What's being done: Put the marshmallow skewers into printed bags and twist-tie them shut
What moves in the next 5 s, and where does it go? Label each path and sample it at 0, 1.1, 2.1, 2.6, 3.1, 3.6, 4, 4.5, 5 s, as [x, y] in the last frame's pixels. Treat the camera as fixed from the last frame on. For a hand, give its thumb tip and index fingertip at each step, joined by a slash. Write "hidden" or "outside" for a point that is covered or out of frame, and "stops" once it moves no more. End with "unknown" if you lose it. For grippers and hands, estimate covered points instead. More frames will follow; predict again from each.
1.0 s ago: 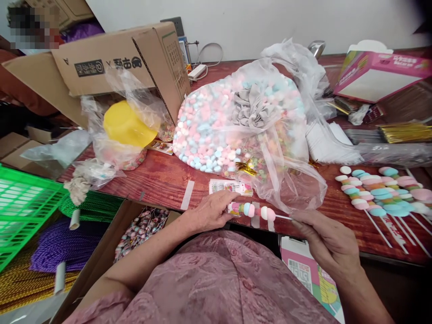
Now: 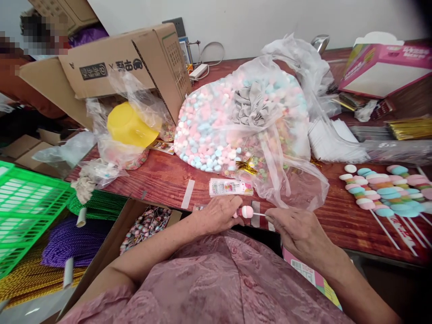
pastel marshmallow skewer: [239, 212] [238, 213] [233, 210] [232, 216] [229, 201] [231, 206] [230, 212] [232, 198] [244, 198]
printed clear candy bag: [234, 213] [224, 213] [225, 208] [230, 216] [224, 201] [230, 207] [230, 212] [231, 199] [244, 201]
left hand: [243, 220]/[238, 213] [221, 218]/[223, 214] [222, 211]/[224, 209] [237, 224]/[232, 217] [216, 202]/[219, 200] [220, 208]/[221, 205] [234, 217]/[232, 213] [239, 193]/[233, 198] [240, 187]/[243, 193]
right hand: [278, 218]/[266, 222] [281, 225]/[266, 221] [274, 219]/[261, 222] [254, 218]/[247, 224] [267, 207]/[258, 212] [268, 210]/[261, 215] [247, 212]/[242, 220] [247, 190]/[243, 186] [248, 188]/[245, 186]

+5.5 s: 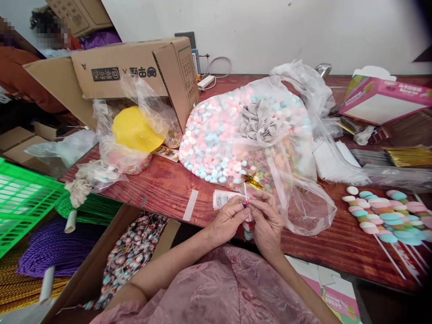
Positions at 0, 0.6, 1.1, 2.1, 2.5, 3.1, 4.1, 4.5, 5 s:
pastel marshmallow skewer: [248, 224] [225, 243] [224, 231] [224, 211] [222, 204] [249, 185] [246, 196] [241, 204] [233, 210]
printed clear candy bag: [248, 228] [222, 245] [222, 233] [222, 213] [220, 206] [247, 188] [244, 198] [239, 206] [231, 214]
gold twist tie: hidden hidden hidden hidden [261, 157] [266, 170] [262, 178] [256, 185] [241, 192]
left hand: [251, 208]/[248, 223] [253, 235]/[241, 241] [243, 215]/[241, 222] [239, 199]/[233, 208] [233, 189]/[232, 196] [260, 169]/[257, 170] [260, 184]/[256, 187] [251, 187]/[248, 194] [244, 197]/[240, 207]
right hand: [253, 206]/[247, 203] [256, 228]/[241, 223] [255, 210]/[249, 212] [264, 172]/[257, 175] [271, 157]/[269, 160] [275, 175]/[268, 174] [261, 183]/[258, 187] [265, 191]/[259, 190] [246, 196]/[238, 192]

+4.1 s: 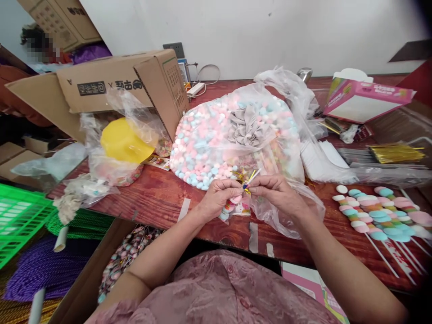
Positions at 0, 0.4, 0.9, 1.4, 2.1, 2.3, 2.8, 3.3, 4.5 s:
pastel marshmallow skewer: [233, 203] [228, 212] [221, 219] [230, 215] [211, 254] [212, 254] [226, 227] [239, 199] [229, 212]
printed clear candy bag: [231, 206] [226, 215] [219, 223] [229, 217] [208, 254] [209, 253] [225, 224] [241, 194] [228, 213]
gold twist tie: [248, 184] [241, 193] [229, 200] [233, 205] [239, 242] [238, 240] [236, 233] [233, 225] [235, 206]
left hand: [245, 191]/[242, 194] [237, 195]/[235, 201] [231, 205]/[228, 215] [237, 213]/[232, 226] [237, 263]/[235, 257] [239, 269]/[236, 262] [237, 234]/[235, 243] [225, 214]/[236, 199] [228, 217]/[234, 212]
right hand: [247, 190]/[245, 193] [250, 198]/[244, 198] [234, 204]/[225, 200] [236, 216]/[237, 215] [248, 261]/[235, 259] [245, 260]/[236, 259] [244, 224]/[242, 230] [248, 232]/[236, 236] [237, 208]/[243, 215]

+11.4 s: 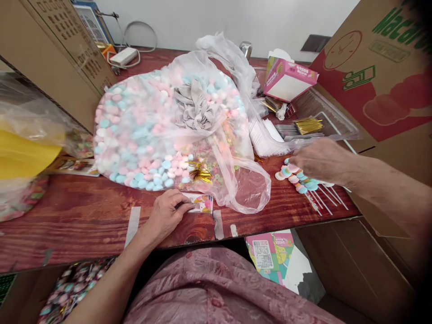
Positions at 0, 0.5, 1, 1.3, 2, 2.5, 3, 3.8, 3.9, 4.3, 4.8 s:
white-tipped pastel marshmallow skewer: [292, 168] [293, 168] [254, 193] [224, 213] [233, 219] [234, 216] [231, 215] [228, 176] [208, 180] [219, 180] [206, 185]
printed clear candy bag: [197, 204] [197, 204] [194, 204] [191, 208] [200, 217] [205, 220] [204, 219] [204, 211] [201, 212] [199, 214] [202, 221]
left hand: [192, 203]/[191, 207] [190, 205]/[190, 209] [191, 206]/[185, 210] [189, 210]/[185, 215] [195, 216]/[190, 220] [199, 219]/[196, 223] [198, 223]/[196, 227] [198, 214]/[196, 219] [195, 215]/[194, 221] [188, 220]/[191, 227] [188, 231]/[190, 245]

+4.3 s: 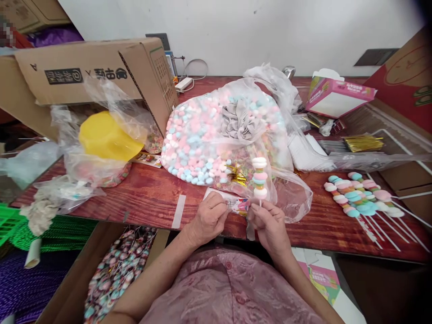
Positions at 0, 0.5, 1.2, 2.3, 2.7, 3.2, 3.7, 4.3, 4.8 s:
white-tipped pastel marshmallow skewer: [260, 179] [245, 185] [223, 197] [230, 189] [225, 193] [227, 198] [262, 187] [262, 221] [257, 227]
printed clear candy bag: [238, 206] [239, 214] [240, 216] [239, 207] [238, 214] [239, 220] [228, 208] [231, 218] [233, 225]
left hand: [229, 210]/[230, 217] [228, 218]/[229, 231] [229, 231]/[243, 229] [232, 222]/[231, 203] [227, 214]/[232, 210] [227, 219]/[230, 225] [228, 216]/[220, 219] [221, 217]/[222, 221] [222, 219]/[223, 225]
right hand: [252, 204]/[248, 205] [244, 214]/[244, 214] [243, 217]/[241, 206] [247, 208]/[252, 194] [244, 218]/[245, 199] [238, 216]/[241, 215] [273, 207]/[267, 208] [302, 228]/[285, 224] [300, 232]/[283, 228]

